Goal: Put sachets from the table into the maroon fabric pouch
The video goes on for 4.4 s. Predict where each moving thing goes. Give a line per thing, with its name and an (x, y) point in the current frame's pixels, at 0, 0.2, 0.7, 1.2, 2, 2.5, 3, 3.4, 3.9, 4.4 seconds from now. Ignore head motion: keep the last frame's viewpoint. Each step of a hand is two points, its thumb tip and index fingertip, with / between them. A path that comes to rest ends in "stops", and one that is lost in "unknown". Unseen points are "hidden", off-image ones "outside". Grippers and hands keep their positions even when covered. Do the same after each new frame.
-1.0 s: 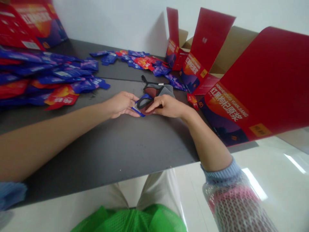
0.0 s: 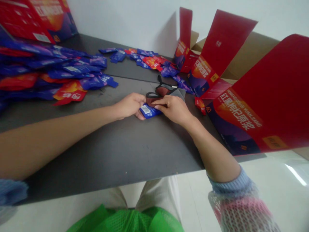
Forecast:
maroon and grey fabric pouch: (174, 94) (174, 95) (164, 96) (159, 98) (179, 94) (160, 96) (168, 93) (151, 96) (175, 97) (149, 101)
left hand: (147, 107)/(152, 106) (149, 107)/(152, 106) (146, 105)/(150, 103) (149, 108)/(150, 106) (145, 106)/(150, 103) (147, 105)/(152, 103) (144, 103)/(151, 103) (148, 106)/(151, 105) (146, 101)/(149, 102) (150, 104)/(151, 101)

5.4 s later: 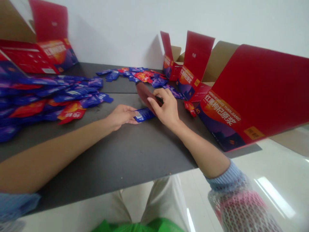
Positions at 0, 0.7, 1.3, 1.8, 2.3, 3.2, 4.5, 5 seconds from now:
maroon and grey fabric pouch: (149, 97) (150, 104) (161, 79) (138, 112) (143, 105) (130, 119) (146, 106) (135, 112)
blue sachet: (144, 115) (144, 116) (148, 112) (137, 121) (140, 120) hidden (136, 121) (135, 124)
left hand: (142, 114)/(140, 113) (140, 116)/(138, 114) (134, 113)/(135, 114) (136, 127)/(137, 129) (141, 135)/(146, 126) (144, 138)/(148, 132) (144, 137)/(148, 129) (144, 136)/(146, 132)
right hand: (148, 99)/(150, 97) (152, 110)/(154, 107) (162, 85)/(160, 76) (140, 117)/(138, 110) (143, 108)/(145, 106) (133, 128)/(131, 121) (148, 112)/(146, 100) (137, 119)/(139, 108)

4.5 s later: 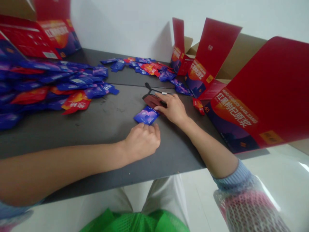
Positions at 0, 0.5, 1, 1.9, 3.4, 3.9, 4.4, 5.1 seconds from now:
maroon and grey fabric pouch: (154, 101) (145, 107) (155, 99) (164, 96) (162, 99) (162, 98) (162, 99) (164, 90)
blue sachet: (146, 116) (143, 119) (151, 113) (139, 104) (107, 66) (104, 65) (100, 63) (100, 63)
blue sachet: (118, 66) (118, 66) (118, 66) (118, 66) (118, 66) (119, 63) (139, 86) (138, 87)
left hand: (152, 133)/(156, 125) (152, 132)/(153, 128) (149, 123)/(149, 122) (127, 109)/(127, 102) (103, 64)/(105, 66) (126, 71)/(122, 69) (138, 100)/(137, 99) (130, 92)/(135, 86)
right hand: (156, 107)/(155, 94) (146, 114)/(149, 103) (156, 109)/(158, 101) (163, 104)/(165, 99) (161, 106)/(163, 101) (158, 107)/(161, 102) (159, 108)/(161, 101) (166, 93)/(166, 93)

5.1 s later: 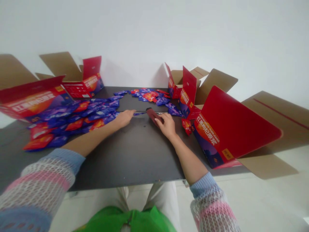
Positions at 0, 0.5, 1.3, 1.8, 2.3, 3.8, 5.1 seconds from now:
maroon and grey fabric pouch: (154, 117) (138, 128) (153, 120) (139, 129) (156, 120) (152, 119) (146, 124)
blue sachet: (138, 113) (140, 119) (145, 130) (145, 130) (145, 130) (145, 132) (143, 134)
left hand: (133, 117)/(137, 113) (139, 125)/(143, 124) (143, 136)/(148, 132) (143, 128)/(146, 130) (142, 131)/(150, 130) (144, 130)/(149, 131) (144, 135)/(148, 130)
right hand: (156, 119)/(157, 118) (136, 137)/(139, 122) (152, 125)/(155, 122) (139, 135)/(141, 129) (155, 125)/(156, 120) (151, 120)/(151, 118) (146, 129)/(147, 125)

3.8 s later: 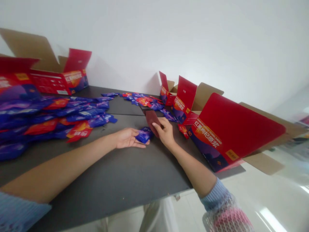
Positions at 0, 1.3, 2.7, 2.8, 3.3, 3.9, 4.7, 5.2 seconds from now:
maroon and grey fabric pouch: (153, 121) (143, 127) (152, 125) (151, 125) (144, 134) (154, 123) (138, 135) (147, 131)
blue sachet: (144, 135) (142, 137) (145, 135) (144, 136) (142, 142) (145, 135) (143, 138) (141, 140)
left hand: (143, 134)/(148, 135) (143, 139)/(147, 134) (140, 143)/(147, 135) (140, 143)/(147, 134) (142, 142)/(148, 137) (140, 142)/(149, 134) (138, 134)/(143, 135) (140, 138)/(145, 133)
right hand: (153, 122)/(151, 121) (144, 132)/(144, 128) (154, 129)/(156, 130) (151, 128)/(154, 131) (144, 142)/(146, 141) (154, 128)/(155, 128) (138, 145)/(133, 138) (150, 137)/(149, 138)

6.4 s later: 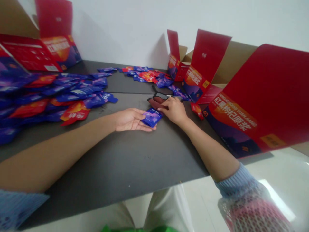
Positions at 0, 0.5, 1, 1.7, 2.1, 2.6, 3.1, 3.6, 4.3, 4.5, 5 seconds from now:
maroon and grey fabric pouch: (159, 103) (150, 108) (147, 114) (158, 107) (158, 98) (155, 103) (150, 103) (155, 103) (144, 110) (148, 106) (145, 111)
blue sachet: (152, 117) (147, 119) (150, 126) (151, 117) (151, 116) (150, 118) (150, 120) (151, 118) (147, 121) (148, 119) (146, 122)
left hand: (148, 118)/(155, 116) (144, 104)/(154, 114) (139, 117)/(154, 113) (149, 121)/(154, 117) (149, 126)/(154, 120) (150, 125)/(154, 119) (154, 126)/(156, 121) (153, 125)/(155, 121) (149, 112)/(155, 112) (146, 115)/(154, 115) (146, 116)/(153, 114)
right hand: (159, 108)/(159, 107) (151, 110)/(151, 110) (153, 123)/(152, 127) (163, 112)/(156, 112) (162, 101)/(156, 99) (157, 108)/(153, 107) (153, 108)/(147, 100) (157, 108)/(156, 108) (146, 115)/(142, 114) (153, 109)/(148, 109) (147, 113)/(144, 114)

